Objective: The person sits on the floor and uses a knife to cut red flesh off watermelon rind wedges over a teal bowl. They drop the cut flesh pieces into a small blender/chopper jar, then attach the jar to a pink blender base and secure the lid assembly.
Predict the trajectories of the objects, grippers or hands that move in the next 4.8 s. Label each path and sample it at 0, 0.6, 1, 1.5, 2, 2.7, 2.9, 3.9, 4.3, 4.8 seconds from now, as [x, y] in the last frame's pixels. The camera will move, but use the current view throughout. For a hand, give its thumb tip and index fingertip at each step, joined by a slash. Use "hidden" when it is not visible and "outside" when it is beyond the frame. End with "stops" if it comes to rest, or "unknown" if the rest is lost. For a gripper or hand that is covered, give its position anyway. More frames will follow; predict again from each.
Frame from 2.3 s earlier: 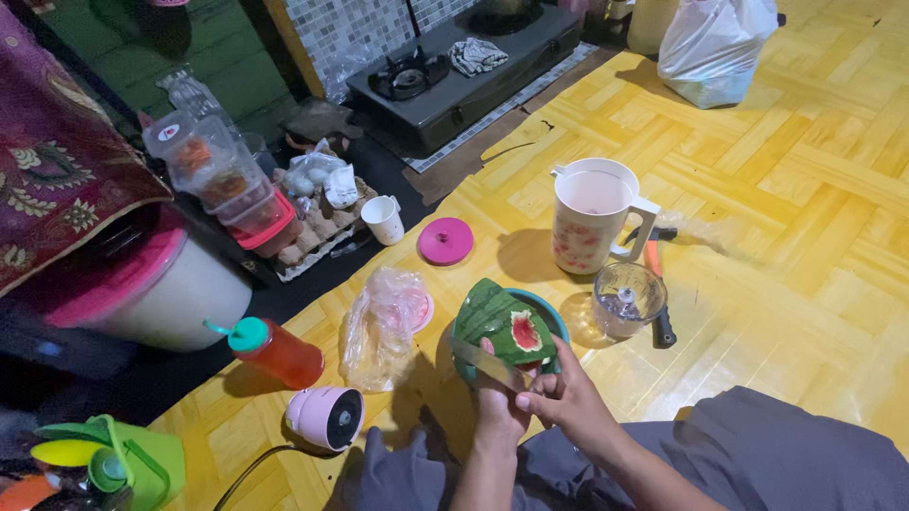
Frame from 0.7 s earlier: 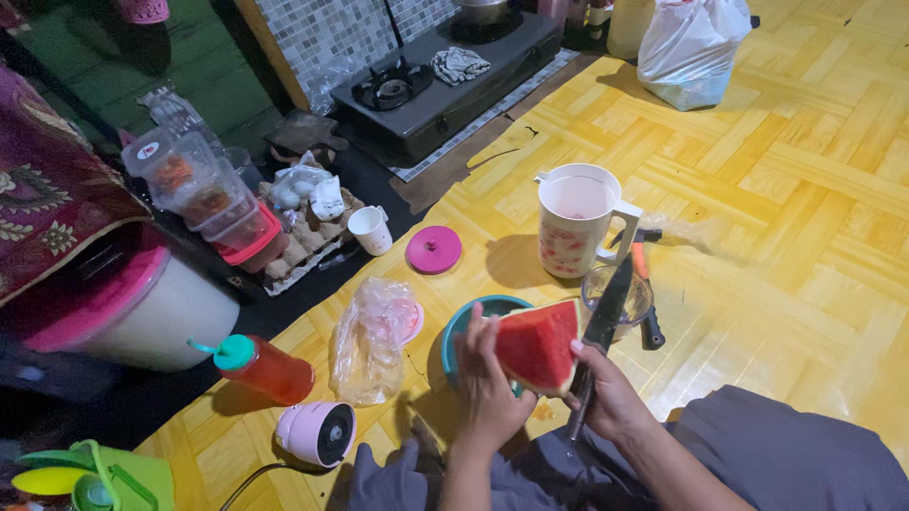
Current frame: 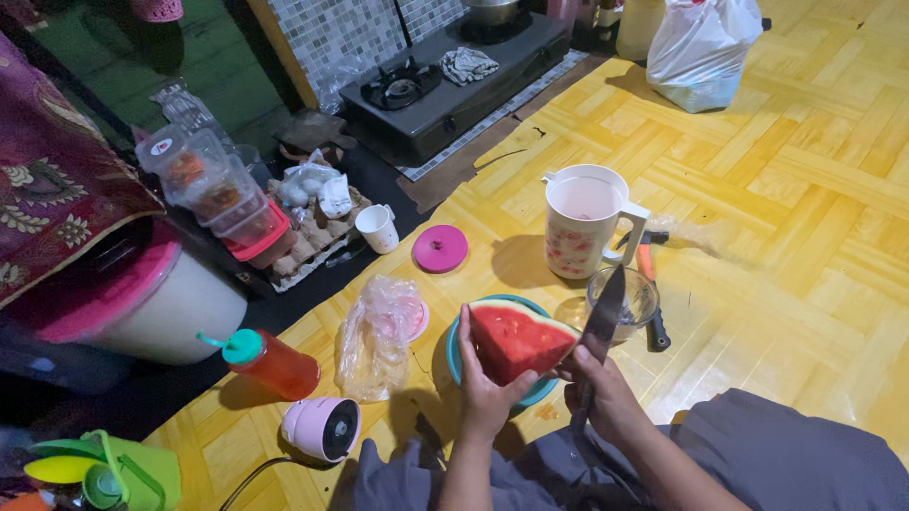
large kitchen knife: [595, 348] [598, 341] [584, 318] [590, 347] [603, 343] [586, 351] [583, 355] [599, 350] stops
large watermelon wedge: [520, 341] [525, 354] [524, 351] [531, 368] [538, 341] [532, 350] [531, 351] [537, 344] stops
left hand: [538, 373]/[463, 309] [545, 387]/[479, 318] [538, 395]/[482, 311] [521, 384]/[485, 317] [546, 384]/[486, 310] [521, 363]/[493, 317] [517, 364]/[495, 318] [528, 373]/[493, 319] [536, 375]/[498, 320] [537, 374]/[496, 319]
right hand: [581, 350]/[558, 348] [568, 352]/[564, 350] [578, 344]/[568, 329] [560, 363]/[559, 362] [572, 350]/[573, 354] [576, 346]/[557, 350] [577, 349]/[556, 352] [572, 355]/[570, 358] stops

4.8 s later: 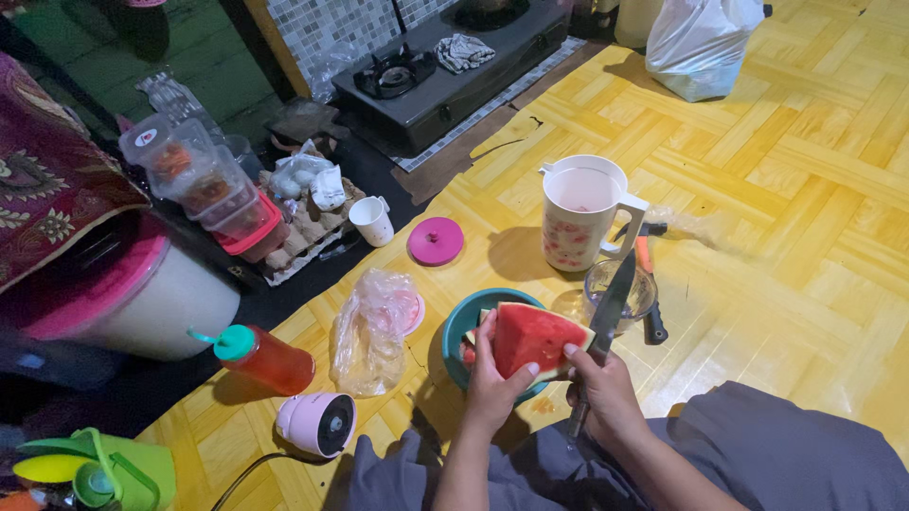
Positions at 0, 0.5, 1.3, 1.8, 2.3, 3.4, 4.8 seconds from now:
large kitchen knife: [601, 341] [603, 327] [554, 342] [521, 371] [520, 369] [504, 339] [499, 345]
large watermelon wedge: [538, 339] [532, 336] [496, 330] [500, 331] [502, 332] [508, 338] [505, 347]
left hand: [536, 368]/[495, 312] [536, 372]/[480, 304] [513, 360]/[457, 307] [524, 363]/[460, 309] [525, 366]/[463, 310] [527, 372]/[470, 318] [506, 384]/[468, 305]
right hand: [571, 346]/[571, 355] [600, 332]/[577, 339] [556, 366]/[545, 323] [540, 395]/[532, 343] [538, 393]/[534, 337] [544, 372]/[565, 308] [549, 375]/[544, 336]

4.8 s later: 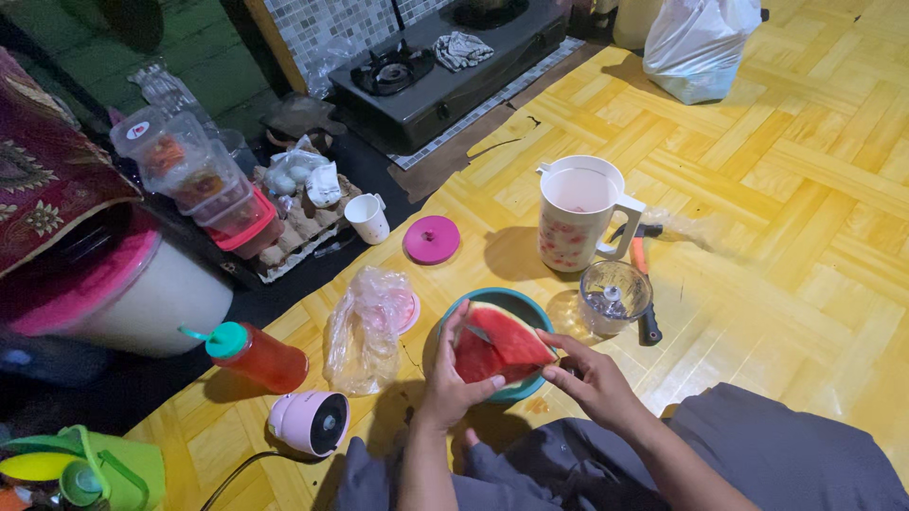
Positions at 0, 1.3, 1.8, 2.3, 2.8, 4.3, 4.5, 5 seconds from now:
large kitchen knife: [494, 343] [500, 378] [498, 376] [492, 378] [491, 379] [535, 372] [535, 372] [524, 362]
large watermelon wedge: [500, 345] [490, 364] [491, 369] [493, 374] [495, 385] [494, 398] [491, 398] [487, 387]
left hand: [501, 382]/[464, 304] [460, 376]/[478, 314] [464, 380]/[480, 321] [463, 382]/[486, 327] [465, 389]/[493, 342] [463, 392]/[502, 370] [462, 392]/[499, 370] [464, 380]/[497, 382]
right hand: [544, 373]/[539, 334] [544, 396]/[527, 346] [543, 391]/[527, 359] [545, 396]/[528, 357] [548, 397]/[528, 353] [543, 392]/[520, 358] [541, 392]/[518, 363] [537, 382]/[512, 358]

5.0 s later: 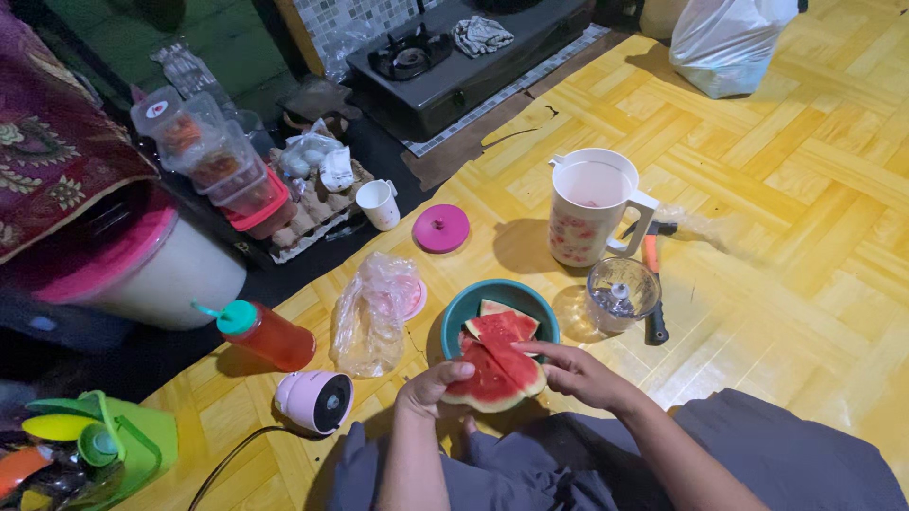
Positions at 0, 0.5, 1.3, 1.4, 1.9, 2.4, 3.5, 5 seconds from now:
large kitchen knife: [528, 353] [510, 352] [517, 330] [514, 333] [505, 321] [500, 314] [541, 307] [498, 345]
large watermelon wedge: [490, 376] [481, 368] [480, 340] [481, 347] [482, 348] [472, 345] [485, 322] [485, 324]
triangular watermelon slice: hidden hidden [537, 321] [539, 320] [536, 309] [532, 300] [525, 369] [525, 369]
left hand: [466, 368]/[500, 372] [465, 360]/[489, 364] [450, 321]/[472, 327] [456, 322]/[479, 322] [479, 341]/[451, 308] [483, 345]/[434, 309] [508, 357]/[434, 291] [466, 322]/[475, 306]
right hand: [540, 374]/[516, 349] [535, 359]/[513, 349] [528, 340]/[522, 347] [525, 344]/[525, 349] [519, 339]/[524, 343] [504, 329]/[518, 349] [529, 313]/[529, 319] [518, 360]/[508, 314]

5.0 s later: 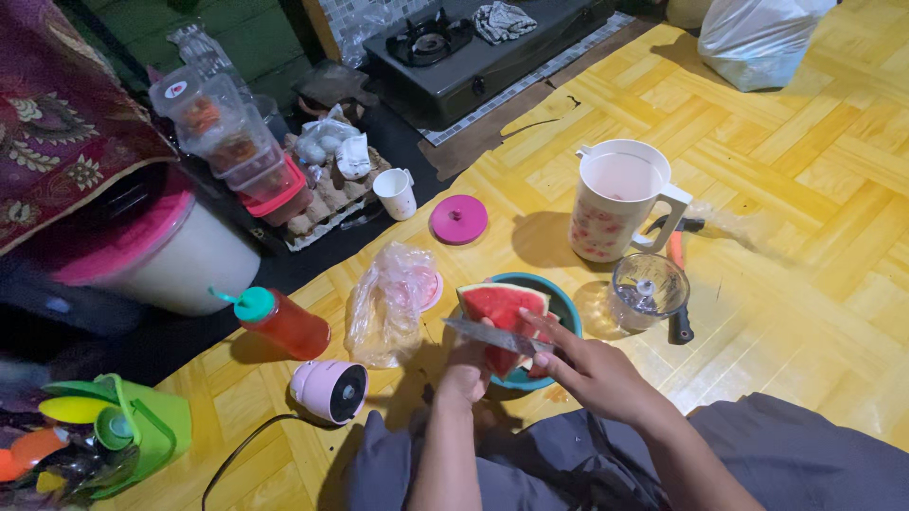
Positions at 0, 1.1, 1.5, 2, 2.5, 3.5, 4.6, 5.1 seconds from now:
large kitchen knife: [517, 342] [521, 342] [515, 334] [495, 314] [498, 293] [554, 328] [555, 336] [542, 330]
large watermelon wedge: [501, 319] [501, 318] [504, 323] [514, 331] [517, 317] [509, 331] [506, 369] [502, 353]
left hand: [483, 318]/[491, 301] [505, 323]/[491, 282] [508, 335]/[493, 291] [510, 345]/[502, 290] [535, 354]/[483, 283] [504, 349]/[487, 283] [479, 377]/[515, 340] [481, 357]/[502, 323]
right hand: [538, 358]/[528, 310] [544, 358]/[532, 312] [543, 350]/[536, 305] [547, 335]/[556, 308] [550, 331]/[560, 313] [546, 334]/[544, 328] [552, 339]/[537, 321] [552, 328]/[530, 329]

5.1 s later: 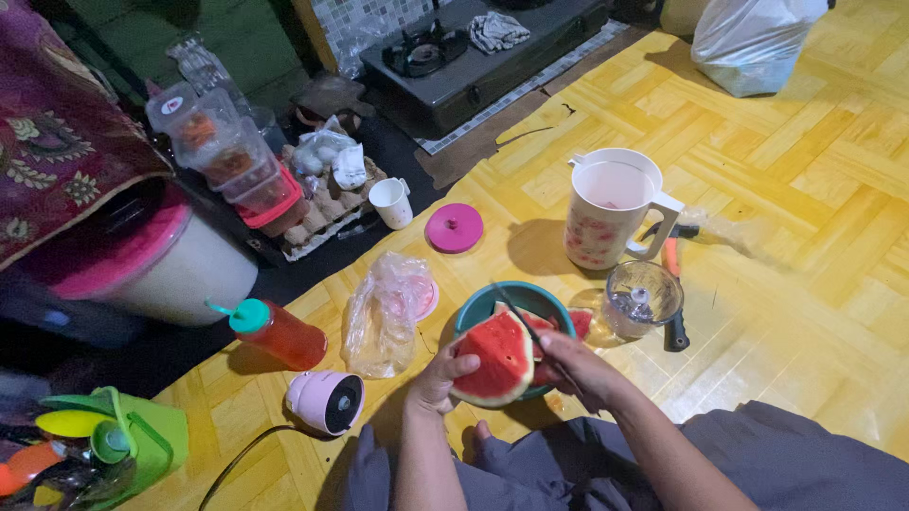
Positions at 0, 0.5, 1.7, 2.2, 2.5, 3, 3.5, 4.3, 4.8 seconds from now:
large kitchen knife: [534, 335] [529, 378] [520, 347] [536, 350] [554, 332] [568, 322] hidden hidden [475, 337]
large watermelon wedge: [493, 359] [495, 372] [493, 378] [503, 371] [490, 337] [476, 324] [457, 314] [455, 310] [478, 296]
small watermelon slice: [578, 322] [578, 322] [578, 322] [578, 322] [575, 326] [571, 331] [568, 335] [498, 332] hidden
left hand: [472, 364]/[493, 329] [472, 371]/[499, 331] [469, 372]/[499, 343] [492, 360]/[495, 338] [477, 326]/[465, 305] [458, 311]/[462, 305] [431, 304]/[464, 298] [417, 308]/[451, 293] [448, 306]/[483, 293]
right hand: [543, 333]/[522, 334] [540, 395]/[522, 320] [540, 361]/[520, 328] [538, 335]/[539, 366] [550, 323]/[553, 335] [555, 319]/[572, 298] [566, 310]/[574, 310] [503, 339]/[493, 324] [481, 362]/[514, 300]

